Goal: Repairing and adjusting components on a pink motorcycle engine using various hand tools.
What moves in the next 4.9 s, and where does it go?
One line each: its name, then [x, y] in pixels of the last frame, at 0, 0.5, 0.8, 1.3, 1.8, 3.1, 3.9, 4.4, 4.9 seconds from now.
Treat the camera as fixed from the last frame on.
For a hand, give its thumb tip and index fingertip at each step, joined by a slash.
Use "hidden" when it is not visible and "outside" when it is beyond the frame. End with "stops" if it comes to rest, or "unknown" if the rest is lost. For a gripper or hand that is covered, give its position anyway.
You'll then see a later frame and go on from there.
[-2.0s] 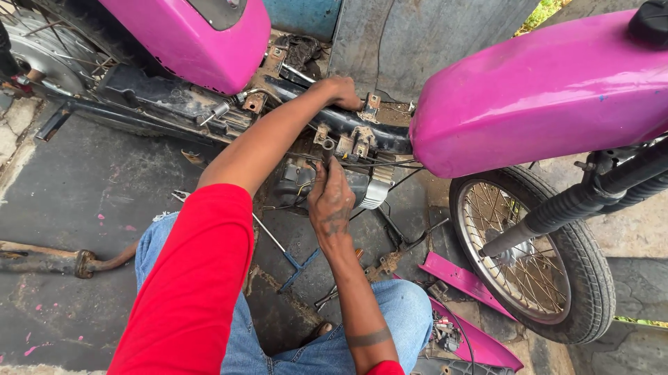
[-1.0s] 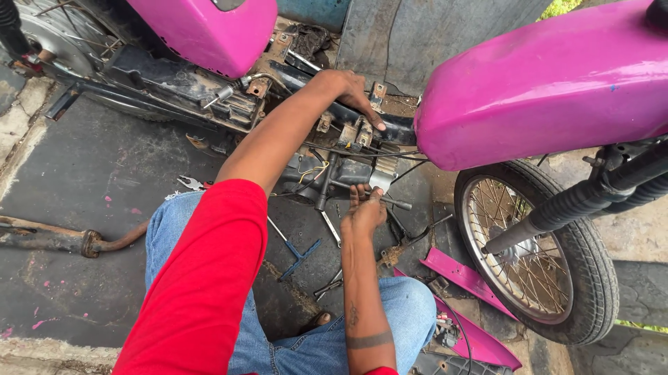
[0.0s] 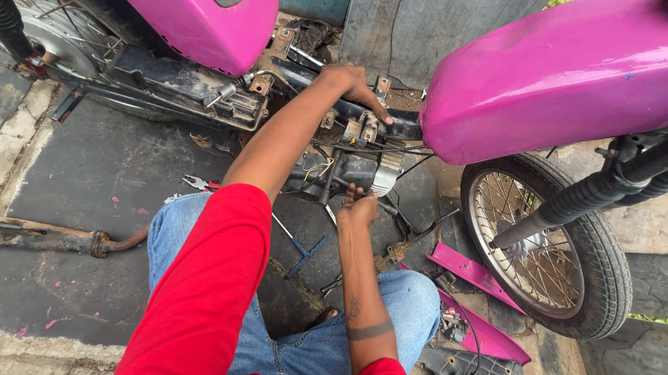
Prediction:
dark T-handle socket wrench: [363, 195] [372, 175] [368, 173] [326, 151] [374, 192] [349, 182] [373, 191] [365, 198] [375, 186]
left hand: [383, 125]/[354, 90] [382, 127]/[354, 105] [381, 127]/[354, 104] [382, 127]/[352, 97] [382, 126]/[352, 99] [380, 130]/[354, 102] [381, 129]/[352, 96] stops
right hand: [376, 192]/[370, 190] [380, 169]/[378, 169] [356, 165]/[375, 160] [323, 165]/[333, 142] [368, 181]/[373, 181] [333, 179]/[342, 168] [372, 183]/[370, 185] [369, 189]/[366, 190] [371, 179]/[372, 177]

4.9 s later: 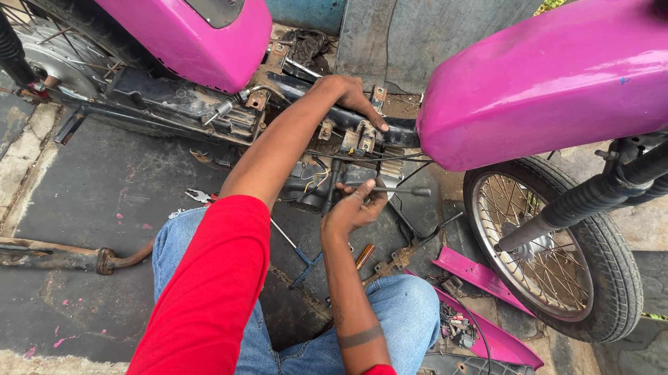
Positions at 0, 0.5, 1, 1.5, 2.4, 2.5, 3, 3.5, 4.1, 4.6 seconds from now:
dark T-handle socket wrench: [376, 189] [374, 186] [375, 178] [354, 181] [293, 162] [288, 169] [354, 167] [353, 173] [365, 163] [359, 170]
left hand: [380, 132]/[351, 96] [342, 96]/[349, 102] [347, 83]/[361, 102] [334, 89]/[348, 103] [337, 93]/[341, 103] [339, 94]/[337, 97] [345, 99]/[342, 100] [342, 100]/[336, 104] [333, 98]/[335, 106] [328, 101]/[335, 112]
right hand: [372, 181]/[373, 180] [338, 183]/[390, 192] [336, 176]/[377, 187] [316, 178]/[310, 186] [311, 177]/[327, 177] [311, 186]/[324, 186] [326, 172]/[315, 182] [333, 167]/[320, 177] [332, 164]/[318, 175] [325, 166]/[312, 176]

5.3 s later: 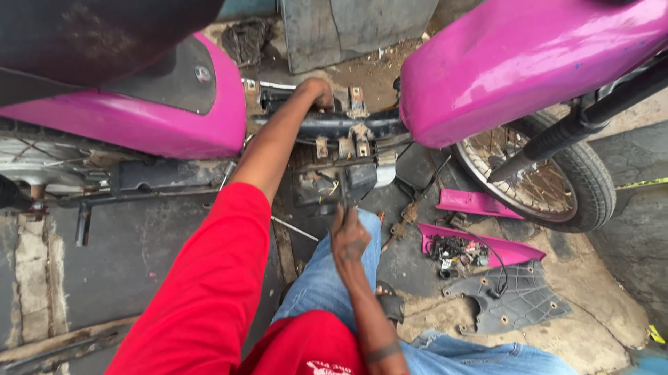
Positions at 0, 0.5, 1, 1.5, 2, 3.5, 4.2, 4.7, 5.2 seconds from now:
dark T-handle socket wrench: [336, 185] [378, 189] [313, 188] [374, 185] [384, 190] [377, 185] [335, 177] [373, 187] [349, 189]
left hand: [326, 112]/[327, 116] [331, 112]/[327, 116] [335, 116]/[328, 115] [339, 113]/[331, 108] [340, 106]/[334, 108] [342, 105]/[334, 107] [341, 111]/[331, 108] stops
right hand: [337, 208]/[343, 215] [356, 192]/[345, 204] [341, 195]/[351, 192] [352, 199]/[345, 208] [364, 191]/[352, 201] [356, 187]/[343, 195] [349, 190]/[357, 192] [352, 198]/[347, 206] [354, 194]/[352, 200]

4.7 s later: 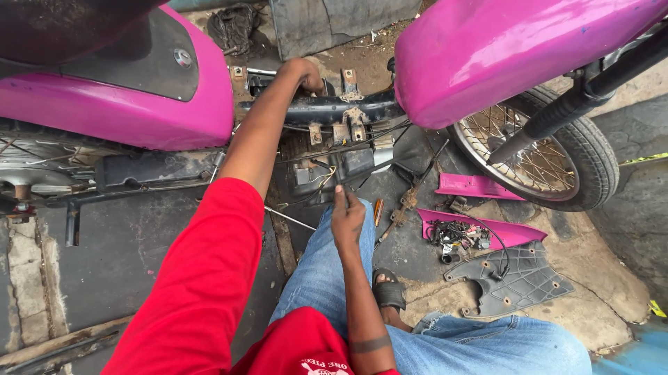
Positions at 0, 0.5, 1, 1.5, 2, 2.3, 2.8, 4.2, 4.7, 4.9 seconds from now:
dark T-handle socket wrench: [357, 176] [334, 179] [323, 182] [355, 218] [332, 236] [336, 236] [346, 238] stops
left hand: [321, 97]/[311, 101] [320, 99]/[314, 95] [312, 85]/[306, 82] [321, 77]/[305, 71] [355, 57]/[333, 72] [339, 168]/[319, 133] [325, 142]/[317, 123] [326, 144]/[326, 116] stops
right hand: [338, 188]/[334, 197] [340, 184]/[339, 191] [338, 183]/[349, 178] [334, 215]/[335, 216] [320, 232]/[324, 220] [319, 93]/[323, 86] [319, 80]/[330, 59] [329, 74]/[333, 62] [332, 76]/[338, 75] [331, 73]/[333, 71]

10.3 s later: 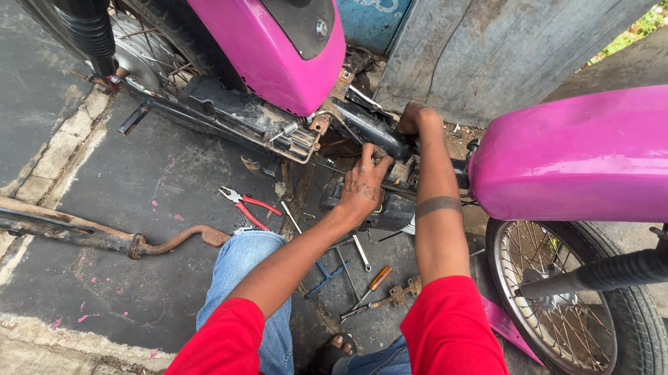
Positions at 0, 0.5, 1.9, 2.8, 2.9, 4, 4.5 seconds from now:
small metal nut: hidden hidden hidden [474, 239] [484, 261] hidden hidden
left hand: [372, 179]/[388, 161] [372, 180]/[389, 160] [374, 181]/[389, 160] [377, 187]/[389, 159] [372, 190]/[386, 163] [384, 182]/[394, 146] [418, 171]/[386, 146]
right hand: [405, 130]/[412, 131] [408, 133]/[413, 136] [407, 126]/[416, 115] [480, 243]/[477, 228] [488, 265]/[484, 252] [440, 235]/[446, 229] [372, 188]/[385, 189]

